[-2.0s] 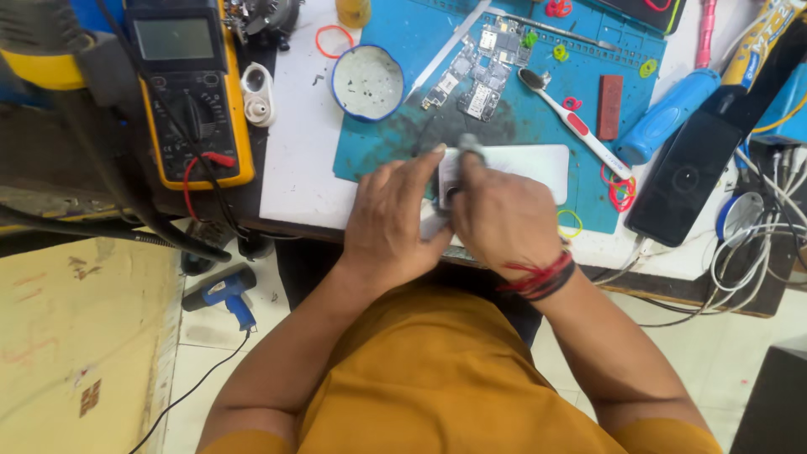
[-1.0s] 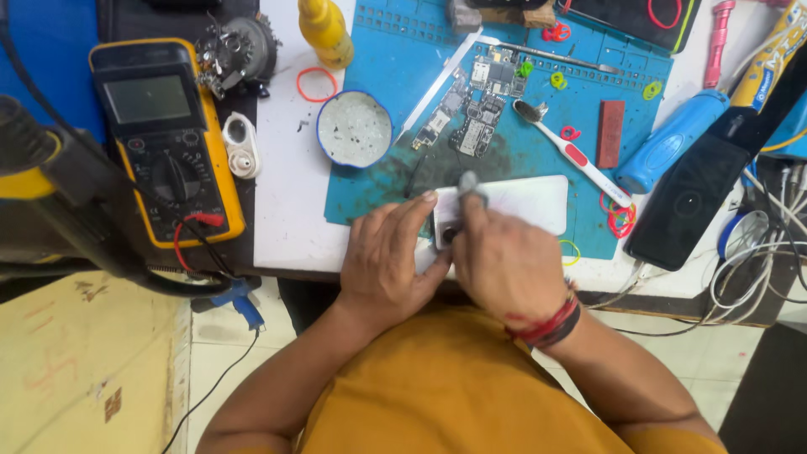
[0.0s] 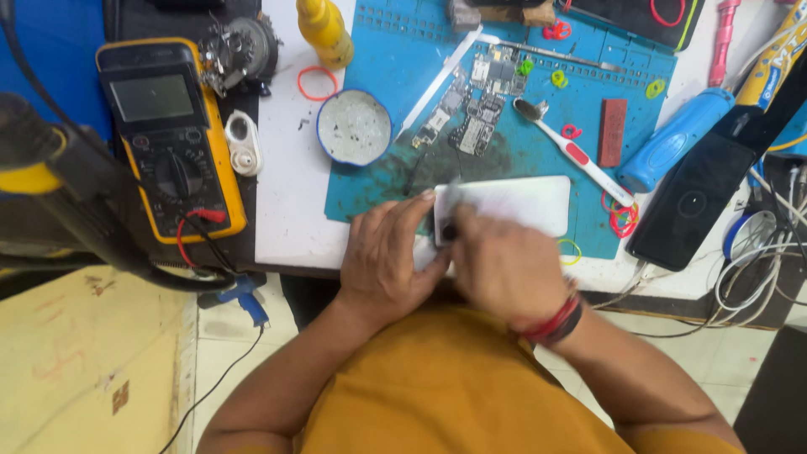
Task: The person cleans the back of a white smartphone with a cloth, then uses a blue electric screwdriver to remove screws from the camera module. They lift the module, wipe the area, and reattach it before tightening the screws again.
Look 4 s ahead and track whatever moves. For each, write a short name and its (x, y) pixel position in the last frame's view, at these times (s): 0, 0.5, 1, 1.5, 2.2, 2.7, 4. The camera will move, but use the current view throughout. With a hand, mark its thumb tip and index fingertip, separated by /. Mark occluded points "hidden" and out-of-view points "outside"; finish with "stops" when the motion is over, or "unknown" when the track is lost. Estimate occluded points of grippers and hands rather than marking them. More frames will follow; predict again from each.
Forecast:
white iridescent smartphone: (504, 209) (503, 217) (484, 247) (485, 242) (485, 237) (480, 240) (473, 241)
small grey cloth: (455, 199) (577, 188) (513, 254) (496, 206) (493, 214) (482, 220) (488, 326)
left hand: (444, 252)/(427, 196) (446, 241)/(421, 223) (460, 221)/(461, 190) (482, 269)/(468, 204) (479, 267)/(461, 203) (486, 296)/(471, 238) (494, 352)/(492, 324)
right hand: (455, 243)/(459, 215) (578, 219)/(572, 185) (510, 274)/(511, 250) (492, 243)/(491, 211) (487, 243)/(483, 220) (489, 247)/(482, 229) (493, 357)/(487, 339)

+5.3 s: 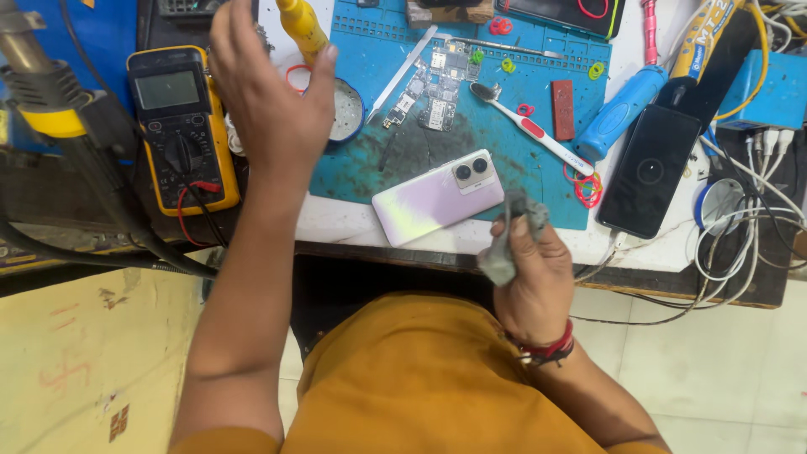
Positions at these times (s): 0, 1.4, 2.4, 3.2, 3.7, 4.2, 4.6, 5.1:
small grey cloth: (511, 240) (508, 238) (464, 178) (468, 178) (462, 182) (465, 179) (467, 174) (466, 183)
yellow squeeze bottle: (304, 28) (400, 142) (294, 32) stops
left hand: (326, 56)/(248, 5) (401, 163)/(400, 127) (444, 227)/(424, 156) (442, 226)/(421, 163) (443, 230)/(423, 169) stops
right hand: (525, 227)/(512, 206) (518, 227)/(492, 219) (463, 215)/(457, 178) (469, 208)/(466, 184) (461, 218)/(460, 198) (470, 209)/(467, 190) (472, 198)/(469, 181) (465, 201)/(463, 188)

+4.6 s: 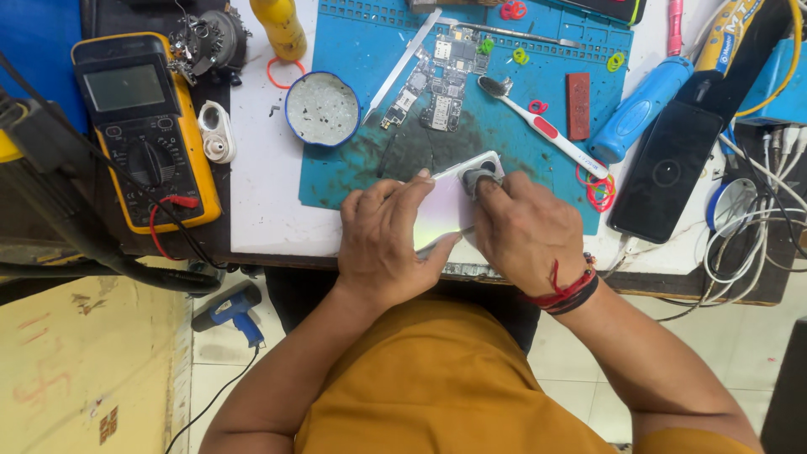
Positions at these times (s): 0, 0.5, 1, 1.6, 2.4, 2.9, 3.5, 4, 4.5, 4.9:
small grey cloth: (477, 182) (477, 193) (484, 193) (473, 192) (488, 181) (498, 168) (484, 157) (493, 150) (463, 173) (468, 203)
right hand: (482, 207)/(479, 189) (475, 212)/(473, 199) (480, 210)/(481, 200) (471, 224)/(470, 203) (482, 210)/(486, 195) (493, 199)/(498, 189) (495, 175)/(484, 159) (501, 164)/(489, 151) (471, 192)/(466, 178) (464, 229)/(467, 212)

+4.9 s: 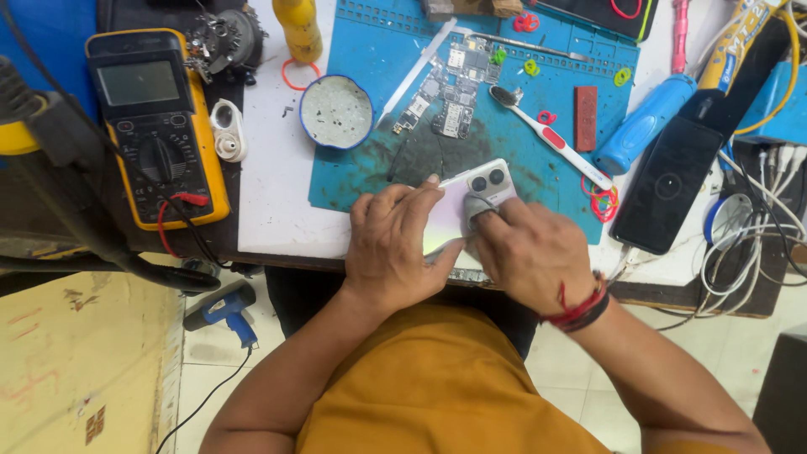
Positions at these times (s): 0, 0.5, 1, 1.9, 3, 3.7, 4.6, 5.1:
small grey cloth: (477, 208) (470, 190) (476, 192) (471, 187) (486, 199) (482, 199) (480, 190) (491, 198)
right hand: (472, 234)/(475, 216) (468, 244)/(475, 213) (466, 238)/(473, 200) (467, 231)/(474, 215) (489, 231)/(492, 215) (484, 228)/(481, 204) (480, 223)/(479, 194) (489, 226)/(487, 200)

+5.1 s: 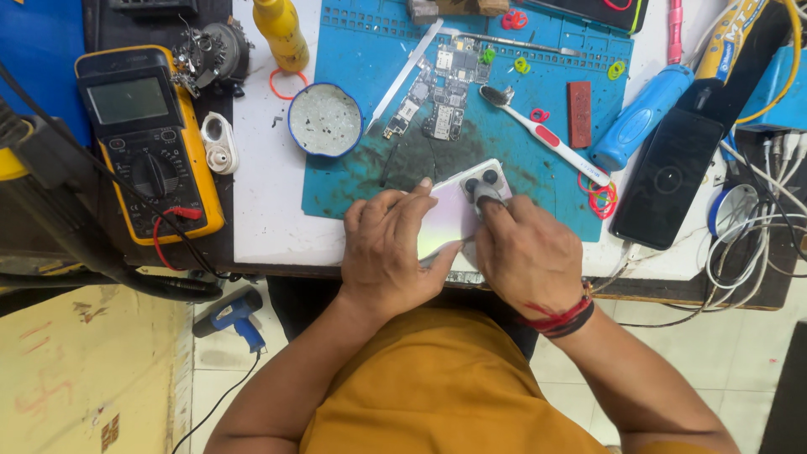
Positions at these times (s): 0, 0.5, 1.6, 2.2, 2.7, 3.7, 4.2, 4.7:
small grey cloth: (485, 197) (470, 203) (421, 232) (393, 97) stops
blue electric screwdriver: (643, 116) (643, 116) (643, 116) (662, 158) (550, 288) (529, 275) stops
left hand: (450, 244)/(430, 192) (449, 244)/(430, 194) (408, 243)/(435, 195) (463, 244)/(452, 201) (474, 243)/(472, 196) stops
right hand: (483, 226)/(480, 200) (469, 237)/(468, 212) (522, 251)/(517, 231) (645, 158)/(684, 143) (546, 292)/(535, 265) (507, 276)/(536, 255) stops

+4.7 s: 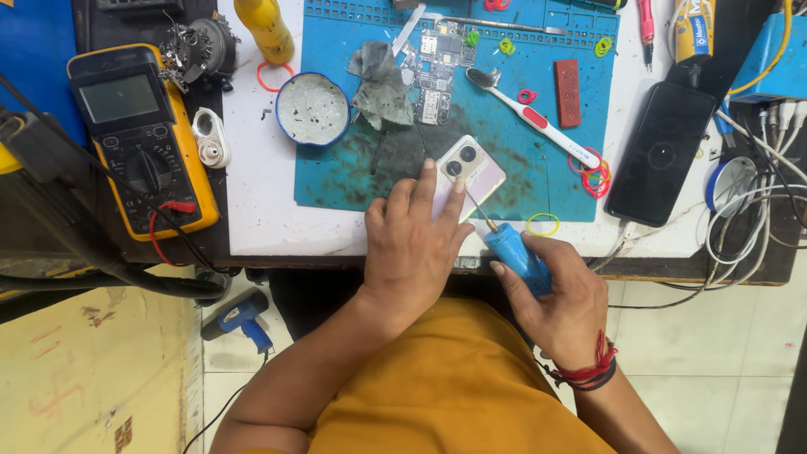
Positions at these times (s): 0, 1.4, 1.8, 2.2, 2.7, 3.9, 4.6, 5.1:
blue electric screwdriver: (520, 262) (530, 255) (525, 249) (531, 249) (548, 258) (551, 274) (528, 292) (553, 276)
left hand: (468, 230)/(462, 183) (463, 227)/(467, 173) (461, 228)/(467, 175) (462, 228)/(467, 175) (452, 227)/(467, 179) (456, 233)/(470, 180) (460, 236)/(454, 150) (440, 225)/(476, 150)
right hand: (499, 266)/(526, 240) (507, 254)/(534, 232) (505, 250)/(533, 226) (511, 249)/(540, 227) (525, 259)/(555, 238) (530, 279)/(560, 256) (505, 298)/(533, 270) (530, 279)/(556, 249)

